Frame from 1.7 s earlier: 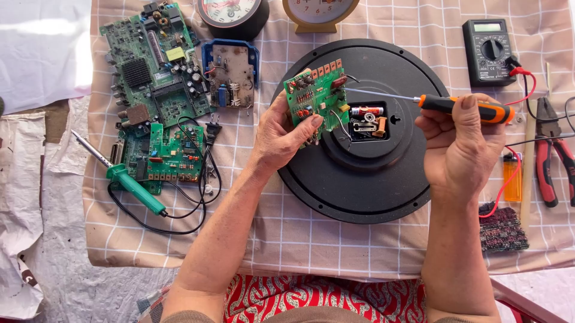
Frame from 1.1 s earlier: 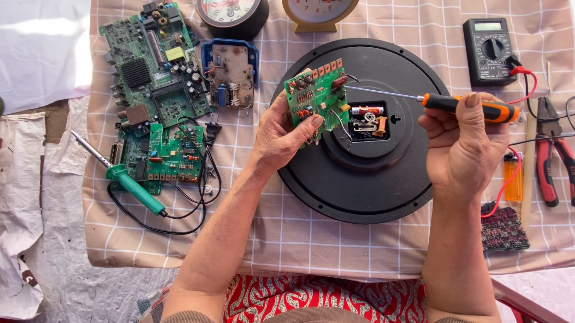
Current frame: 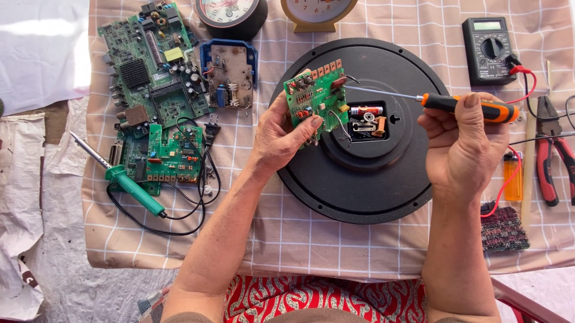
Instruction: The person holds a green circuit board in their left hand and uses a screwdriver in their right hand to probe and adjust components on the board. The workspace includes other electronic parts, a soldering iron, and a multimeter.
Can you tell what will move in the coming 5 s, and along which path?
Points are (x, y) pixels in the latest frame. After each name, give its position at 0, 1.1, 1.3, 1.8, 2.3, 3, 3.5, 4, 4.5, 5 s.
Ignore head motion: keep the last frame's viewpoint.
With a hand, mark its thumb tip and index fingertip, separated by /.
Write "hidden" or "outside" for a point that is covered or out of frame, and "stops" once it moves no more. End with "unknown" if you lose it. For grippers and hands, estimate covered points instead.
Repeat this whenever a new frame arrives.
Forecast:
orange and black screwdriver: (447, 103) (444, 105) (441, 105) (444, 104) (443, 105) (441, 106) (441, 105) (436, 108) (436, 107) (451, 104)
right hand: (470, 97)/(473, 100) (468, 99)/(473, 101) (465, 99)/(468, 102) (468, 98)/(471, 101) (468, 98)/(470, 101) (465, 100)/(469, 103) (465, 99)/(469, 100) (459, 103)/(464, 104) (460, 101)/(463, 103) (477, 95)/(482, 101)

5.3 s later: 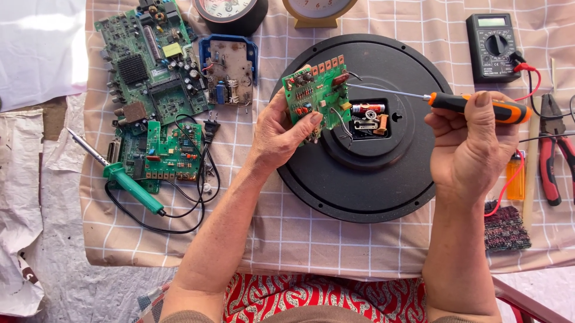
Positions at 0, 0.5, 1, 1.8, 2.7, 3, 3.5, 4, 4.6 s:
orange and black screwdriver: (454, 102) (448, 102) (453, 104) (449, 102) (444, 105) (442, 103) (438, 105) (431, 108) (430, 108)
right hand: (481, 95)/(484, 99) (473, 95)/(476, 100) (483, 97)/(485, 102) (475, 94)/(476, 101) (469, 98)/(472, 103) (468, 95)/(472, 99) (464, 98)/(469, 100) (455, 100)/(461, 102) (455, 100)/(458, 103)

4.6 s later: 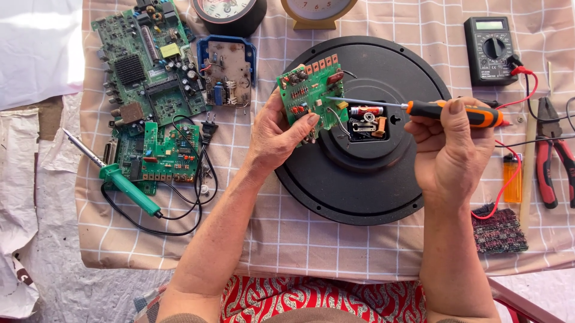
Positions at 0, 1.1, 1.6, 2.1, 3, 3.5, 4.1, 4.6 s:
orange and black screwdriver: (429, 110) (423, 114) (422, 112) (421, 115) (432, 112) (419, 117) (419, 115) (411, 117)
right hand: (455, 103)/(458, 106) (447, 107)/(452, 107) (446, 108)/(450, 105) (444, 110)/(449, 108) (454, 106)/(459, 106) (440, 109)/(444, 108) (440, 108)/(443, 108) (430, 112)/(435, 110)

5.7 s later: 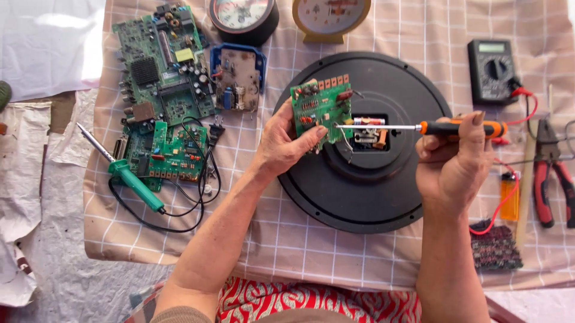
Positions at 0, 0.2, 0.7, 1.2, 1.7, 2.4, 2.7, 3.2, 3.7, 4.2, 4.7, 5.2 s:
orange and black screwdriver: (438, 128) (434, 130) (441, 134) (448, 128) (439, 125) (432, 125) (436, 125) (440, 123) (442, 122) (448, 121) stops
left hand: (324, 130)/(319, 96) (326, 128)/(320, 95) (324, 129)/(315, 87) (325, 129)/(316, 89) (327, 129)/(316, 86) (326, 129)/(315, 86) (326, 130)/(317, 90) (326, 129)/(317, 90) (324, 129)/(314, 87) (324, 129)/(316, 90) (323, 127)/(313, 86) (323, 127)/(311, 84)
right hand: (475, 115)/(455, 127) (471, 116)/(449, 130) (488, 124)/(460, 132) (490, 117)/(469, 123) (476, 119)/(455, 121) (463, 118)/(445, 121) (467, 116)/(451, 120) (472, 115)/(454, 119) (475, 116)/(457, 122) (481, 111)/(464, 119) stops

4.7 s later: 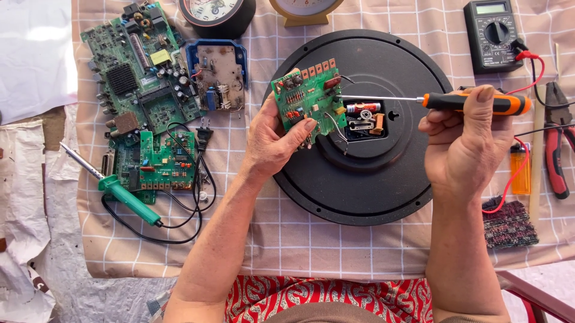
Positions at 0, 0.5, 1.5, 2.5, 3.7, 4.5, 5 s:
orange and black screwdriver: (448, 101) (448, 101) (438, 108) (441, 107) (434, 109) (445, 110) (421, 113)
right hand: (484, 89)/(467, 99) (485, 88)/(469, 100) (471, 98)/(458, 102) (473, 94)/(457, 102) (463, 95)/(451, 102) (478, 97)/(471, 103) (448, 104)/(444, 105)

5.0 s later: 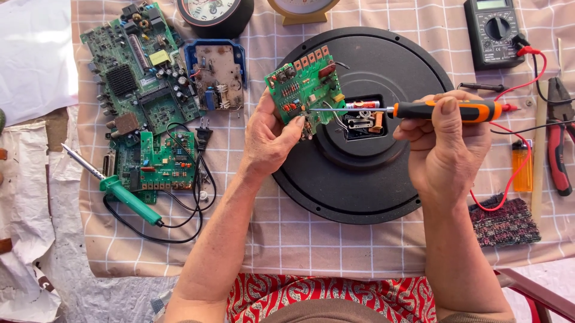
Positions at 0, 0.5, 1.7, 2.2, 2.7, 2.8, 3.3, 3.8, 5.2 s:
small green circuit board: (305, 89) (306, 89) (308, 90) (308, 90) (308, 91) (309, 93) (309, 95) (303, 90) (349, 118)
orange and black screwdriver: (420, 110) (426, 107) (414, 113) (406, 116) (429, 113) (437, 110) (425, 111) (438, 112) (410, 160)
left hand: (303, 118)/(297, 79) (303, 118)/(296, 79) (307, 121)/(296, 78) (306, 121)/(299, 79) (304, 121)/(296, 77) (302, 121)/(296, 76) (303, 121)/(297, 80) (300, 114)/(296, 85) (336, 161)/(326, 103)
right hand: (448, 102)/(444, 103) (455, 97)/(448, 100) (440, 107)/(437, 104) (430, 109)/(425, 108) (459, 104)/(456, 104) (471, 99)/(462, 104) (456, 98)/(452, 102) (487, 105)/(460, 102) (382, 144)/(380, 120)

